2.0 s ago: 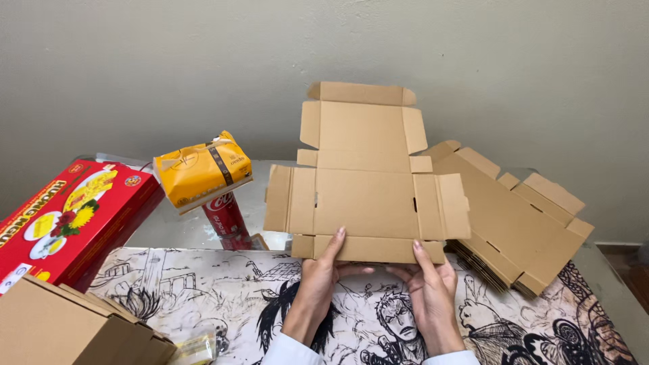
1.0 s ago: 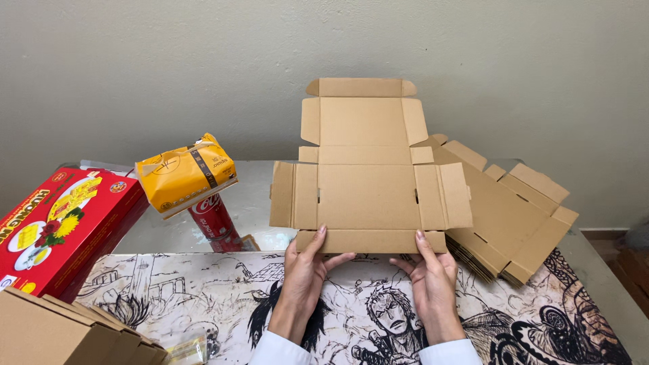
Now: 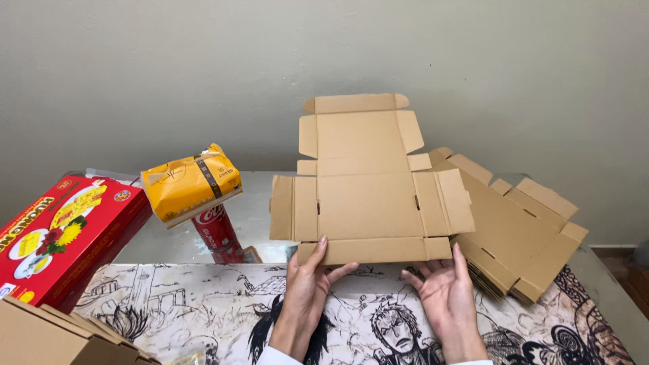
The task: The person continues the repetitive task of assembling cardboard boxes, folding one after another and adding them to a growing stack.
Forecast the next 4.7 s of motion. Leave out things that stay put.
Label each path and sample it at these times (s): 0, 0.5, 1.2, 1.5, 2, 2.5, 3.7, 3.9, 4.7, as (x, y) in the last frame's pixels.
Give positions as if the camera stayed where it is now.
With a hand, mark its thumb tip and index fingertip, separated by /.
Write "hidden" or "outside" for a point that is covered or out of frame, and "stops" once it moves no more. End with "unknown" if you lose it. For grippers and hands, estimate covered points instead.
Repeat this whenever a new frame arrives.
flat brown cardboard box blank: (365, 176) (367, 181) (371, 197) (381, 198) (381, 198) (384, 200) (375, 208) stops
left hand: (326, 247)/(318, 243) (327, 252)/(315, 253) (337, 273)/(323, 271) (343, 269)/(331, 276) (341, 270)/(334, 276) (342, 270)/(340, 271) (353, 279)/(349, 284) (355, 280)/(352, 280) (341, 268)/(350, 264)
right hand: (458, 249)/(439, 247) (454, 252)/(436, 241) (439, 264)/(421, 248) (450, 261)/(429, 250) (452, 273)/(435, 252) (451, 269)/(433, 251) (439, 272)/(432, 266) (445, 270)/(432, 255) (440, 268)/(438, 268)

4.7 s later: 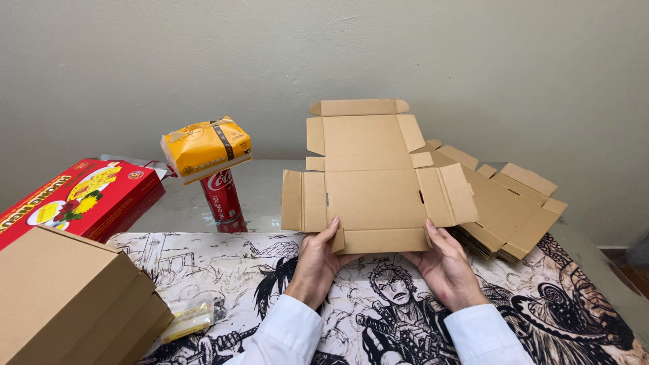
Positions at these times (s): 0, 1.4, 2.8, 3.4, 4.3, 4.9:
flat brown cardboard box blank: (370, 172) (366, 171) (371, 170) (372, 172) (376, 180) (382, 181)
left hand: (339, 225)/(347, 223) (336, 234)/(335, 226) (341, 240)/(344, 228) (343, 239)/(345, 229) (343, 235)/(343, 229) (331, 219)/(340, 212)
right hand: (430, 230)/(428, 231) (477, 225)/(438, 219) (437, 231)/(448, 220) (424, 233)/(435, 215) (456, 224)/(446, 221) (462, 223)/(453, 225)

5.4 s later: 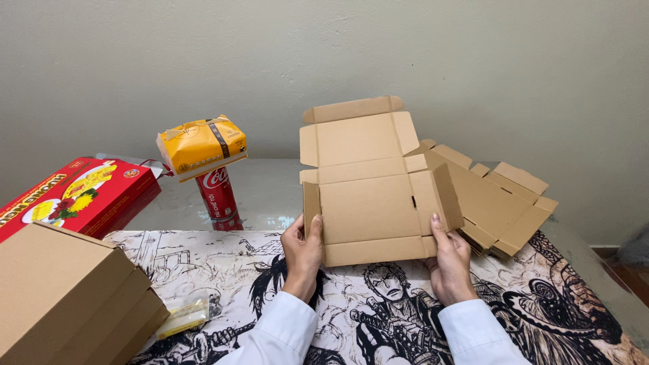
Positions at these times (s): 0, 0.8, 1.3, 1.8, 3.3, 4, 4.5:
flat brown cardboard box blank: (364, 180) (358, 182) (359, 183) (351, 184) (368, 201) (371, 216) (371, 220)
left hand: (320, 221)/(322, 213) (321, 216)/(311, 204) (302, 207)/(316, 210) (302, 202)/(321, 208) (327, 232)/(326, 227) (333, 236)/(326, 239) (332, 233)/(329, 230)
right hand: (434, 223)/(433, 222) (423, 229)/(426, 224) (426, 227)/(427, 223) (396, 242)/(405, 211) (433, 239)/(445, 234) (435, 232)/(432, 224) (429, 242)/(421, 214)

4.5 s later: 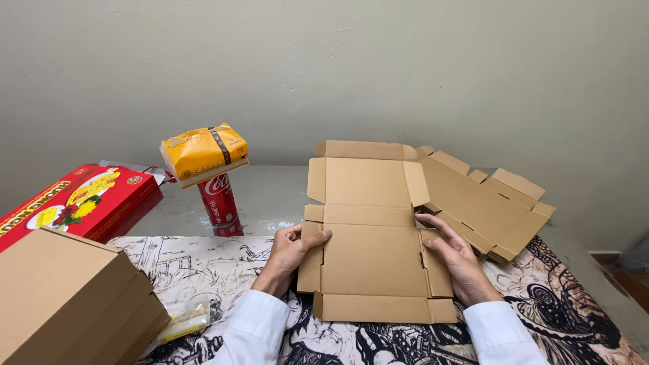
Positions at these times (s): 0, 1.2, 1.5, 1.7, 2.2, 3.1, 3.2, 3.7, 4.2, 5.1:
flat brown cardboard box blank: (369, 226) (374, 236) (369, 241) (371, 240) (370, 247) (364, 244) (364, 243) (366, 246) (367, 247) (375, 270)
left hand: (331, 239)/(328, 236) (323, 244)/(318, 220) (316, 221)/(313, 216) (317, 232)/(314, 219) (317, 226)/(321, 227) (311, 225)/(311, 219) (310, 226)/(309, 220) (304, 220)/(313, 220) (295, 213)/(314, 221) (302, 217)/(309, 222)
right hand: (427, 248)/(418, 220) (426, 231)/(425, 225) (421, 236)/(422, 228) (427, 234)/(428, 228) (435, 233)/(433, 233) (423, 246)/(426, 214) (425, 249)/(426, 218) (427, 242)/(422, 207) (443, 228)/(428, 208) (447, 221)/(441, 219)

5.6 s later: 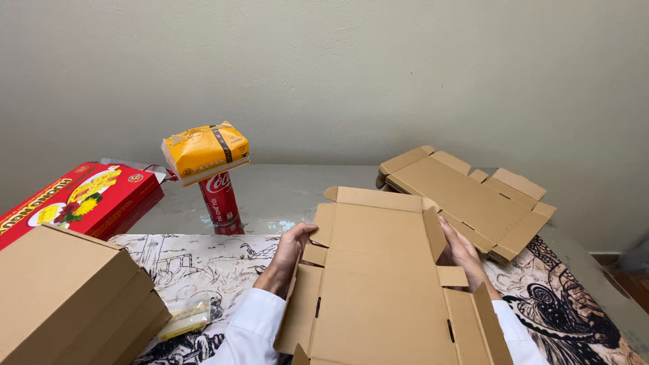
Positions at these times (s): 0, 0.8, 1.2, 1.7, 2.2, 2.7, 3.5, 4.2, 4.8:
flat brown cardboard box blank: (381, 277) (379, 295) (381, 302) (377, 291) (376, 292) (378, 294) (382, 304) (383, 309) (383, 311)
left hand: (314, 227)/(322, 232) (336, 225)/(348, 234) (337, 236)/(338, 245) (320, 238)/(324, 240) (324, 228)/(326, 229) (326, 229)/(329, 232) (330, 237)/(331, 231) (326, 231)/(327, 231) (326, 233)/(327, 232)
right hand: (437, 225)/(427, 216) (431, 235)/(428, 221) (434, 233)/(430, 224) (432, 243)/(427, 221) (429, 242)/(429, 222) (427, 243)/(426, 222) (429, 240)/(429, 219) (428, 239)/(430, 217) (424, 236)/(422, 213)

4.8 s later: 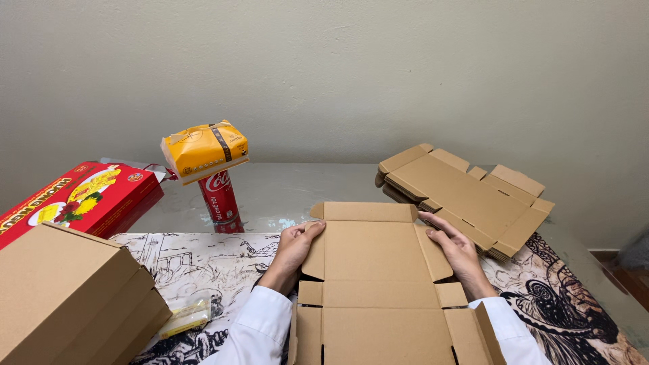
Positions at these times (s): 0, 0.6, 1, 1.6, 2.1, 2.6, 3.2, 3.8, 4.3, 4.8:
flat brown cardboard box blank: (382, 308) (382, 309) (381, 309) (382, 310) (381, 309) (381, 310) (383, 314) (386, 317) (386, 316) (386, 258)
left hand: (325, 231)/(326, 231) (326, 231)/(326, 230) (327, 231)/(327, 226) (324, 232)/(318, 219) (324, 233)/(324, 216) (325, 230)/(320, 219) (325, 230)/(327, 222) (329, 238)/(326, 220) (326, 238)/(323, 221) (296, 226)/(289, 220)
right hand: (423, 234)/(422, 211) (425, 237)/(421, 212) (424, 238)/(419, 214) (424, 239)/(418, 215) (425, 240)/(423, 215) (426, 240)/(422, 219) (430, 237)/(427, 214) (431, 238)/(426, 213) (429, 236)/(423, 217) (522, 212)/(509, 204)

